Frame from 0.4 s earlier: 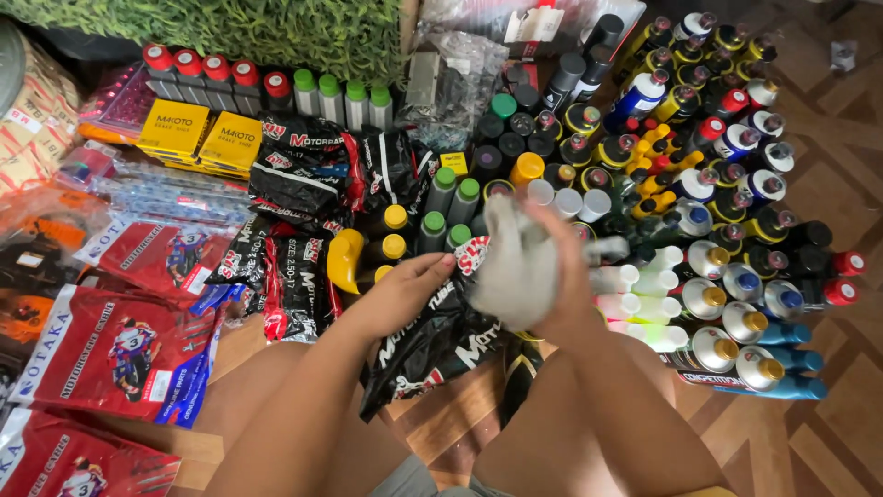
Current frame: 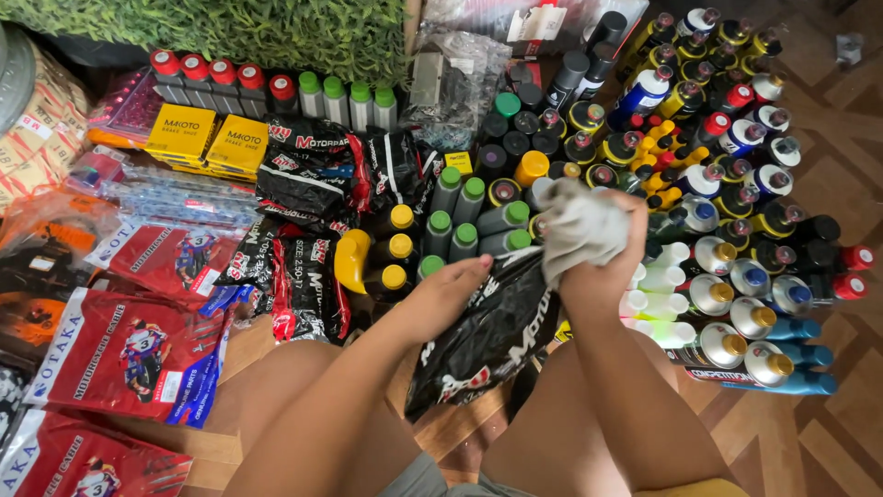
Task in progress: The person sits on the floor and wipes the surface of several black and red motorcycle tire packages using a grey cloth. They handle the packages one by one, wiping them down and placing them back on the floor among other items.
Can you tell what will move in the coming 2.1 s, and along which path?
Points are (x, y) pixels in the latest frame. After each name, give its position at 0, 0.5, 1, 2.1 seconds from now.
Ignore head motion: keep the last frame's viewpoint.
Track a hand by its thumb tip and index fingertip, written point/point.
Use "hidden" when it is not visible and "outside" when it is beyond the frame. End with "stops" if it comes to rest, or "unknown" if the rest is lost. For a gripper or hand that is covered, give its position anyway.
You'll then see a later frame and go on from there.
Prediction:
black and red motorcycle tube package: (486, 331) (491, 263) (422, 179) (438, 179)
grey cloth: (579, 229) (686, 215) (426, 259) (472, 306)
left hand: (488, 264)/(497, 277) (452, 230)/(482, 239) (404, 212)/(446, 203) (350, 211)/(386, 168)
right hand: (571, 226)/(604, 201) (729, 178)/(705, 139) (465, 305)/(427, 260) (517, 224)/(490, 210)

